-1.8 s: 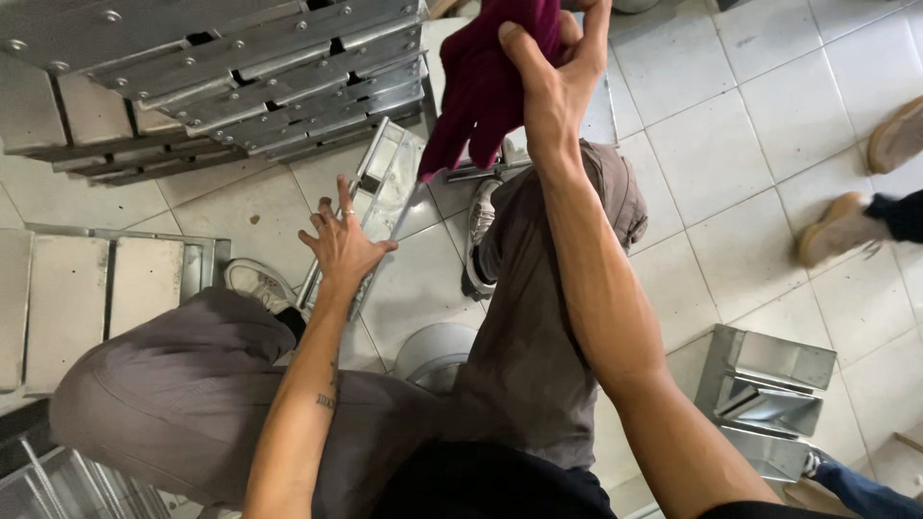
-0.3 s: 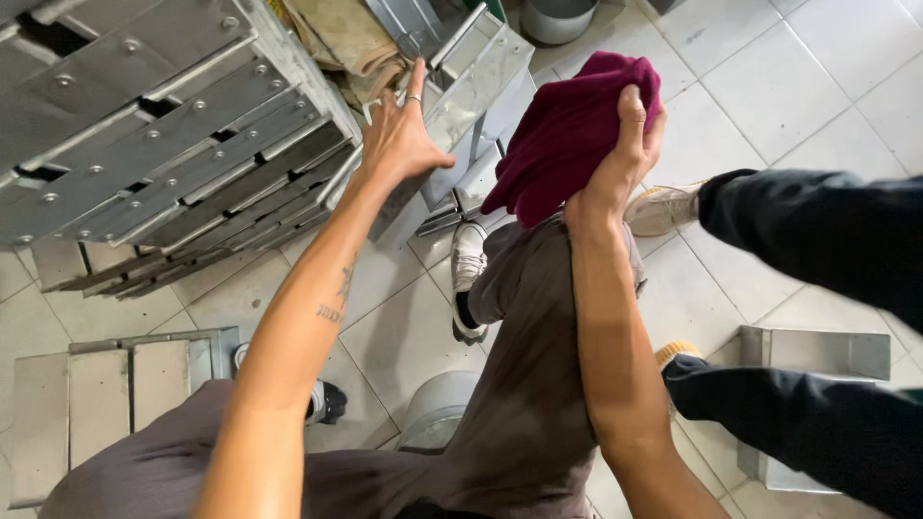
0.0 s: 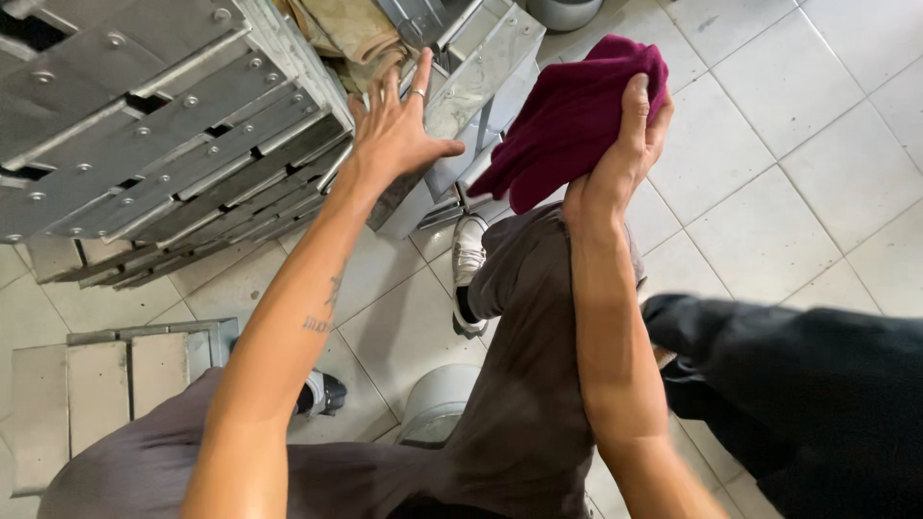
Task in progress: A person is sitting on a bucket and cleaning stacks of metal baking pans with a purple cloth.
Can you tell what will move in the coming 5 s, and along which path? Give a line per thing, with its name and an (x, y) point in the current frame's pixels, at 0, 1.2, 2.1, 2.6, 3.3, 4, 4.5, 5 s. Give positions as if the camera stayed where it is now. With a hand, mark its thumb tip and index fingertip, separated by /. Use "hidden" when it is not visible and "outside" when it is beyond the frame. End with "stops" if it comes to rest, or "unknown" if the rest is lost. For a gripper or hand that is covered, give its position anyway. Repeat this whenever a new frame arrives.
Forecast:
purple cloth: (570, 123) (454, 182) (469, 128) (451, 157) (431, 187) (439, 167) (441, 175) (460, 142)
metal baking pan set: (454, 115) (452, 109) (442, 93) (423, 118) (432, 104) (425, 116) (429, 128) (419, 138)
left hand: (469, 158)/(423, 54) (422, 206)/(393, 147) (419, 207)/(392, 145) (423, 210)/(396, 147) (421, 213)/(389, 157) (417, 212)/(383, 148) (404, 191)/(387, 157) (436, 132)/(407, 86)
right hand: (642, 91)/(634, 88) (432, 152)/(436, 126) (421, 135)/(423, 114) (407, 107)/(411, 86) (402, 155)/(410, 130) (442, 84)/(459, 63) (457, 150)/(484, 127) (486, 140)/(502, 116)

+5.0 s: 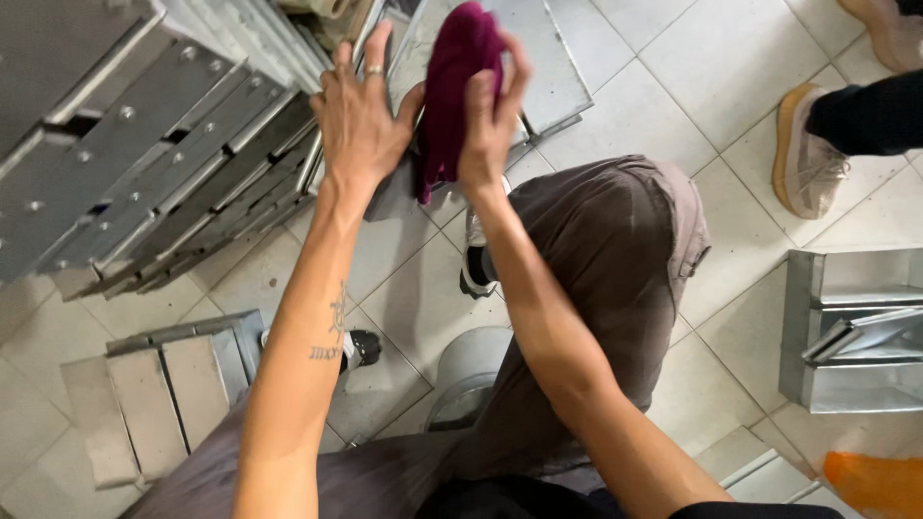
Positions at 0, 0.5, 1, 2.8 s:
purple cloth: (454, 94) (433, 137) (437, 191) (430, 212)
metal baking pan set: (408, 94) (416, 79) (408, 91) (408, 126)
left hand: (426, 84)/(384, 31) (401, 78)/(370, 30) (397, 76)/(370, 33) (385, 73)/(351, 52)
right hand: (484, 88)/(502, 53) (423, 143)/(459, 107) (425, 185)/(443, 162) (389, 235)/(402, 193)

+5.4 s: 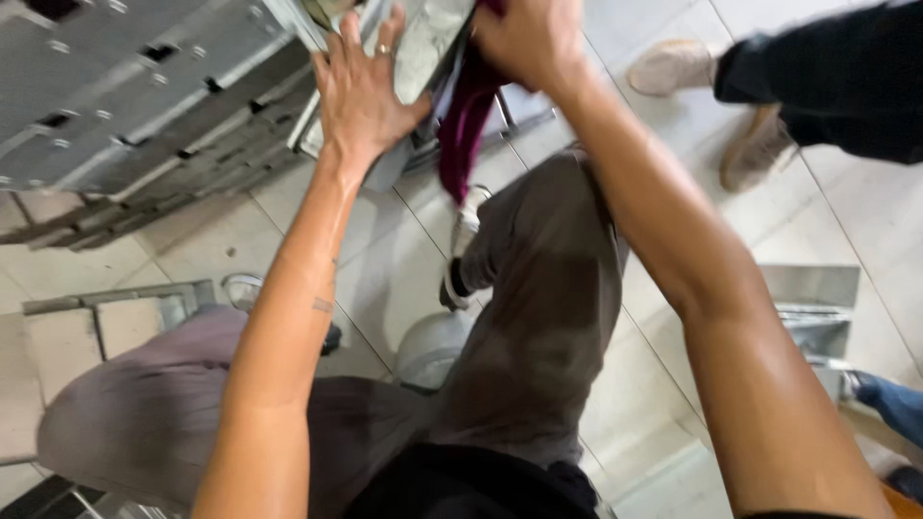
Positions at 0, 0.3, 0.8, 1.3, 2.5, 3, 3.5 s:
purple cloth: hidden (454, 106) (410, 170) (384, 235) (414, 193) (433, 200) (429, 167)
metal baking pan set: (423, 65) (405, 59) (377, 86) (376, 89) (384, 166) (366, 153) (378, 128)
left hand: (432, 107)/(391, 21) (413, 153)/(341, 50) (373, 193)/(308, 122) (377, 191)/(319, 121) (388, 190)/(372, 201) (374, 193)/(341, 148) (391, 183)/(324, 115)

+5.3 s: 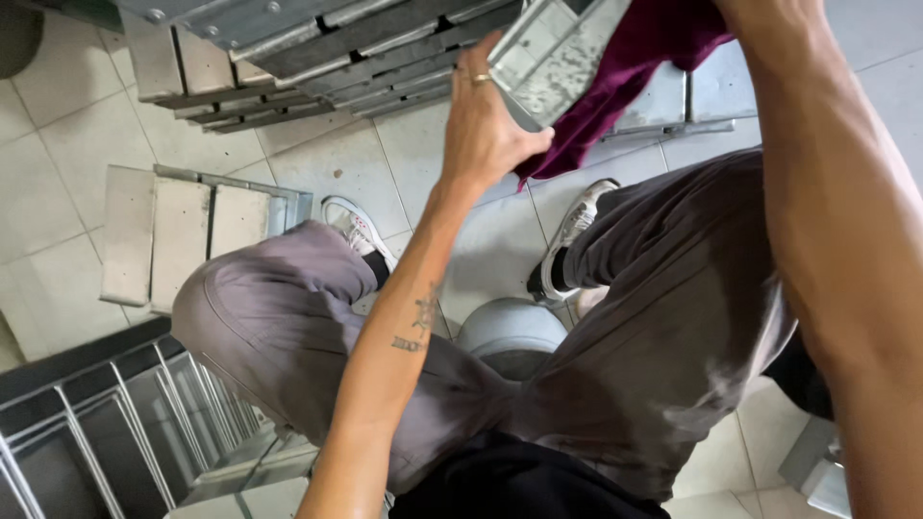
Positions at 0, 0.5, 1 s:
metal baking pan set: (565, 50) (572, 37) (590, 38)
left hand: (552, 148)/(493, 52) (557, 143)/(506, 42) (561, 142)/(513, 42)

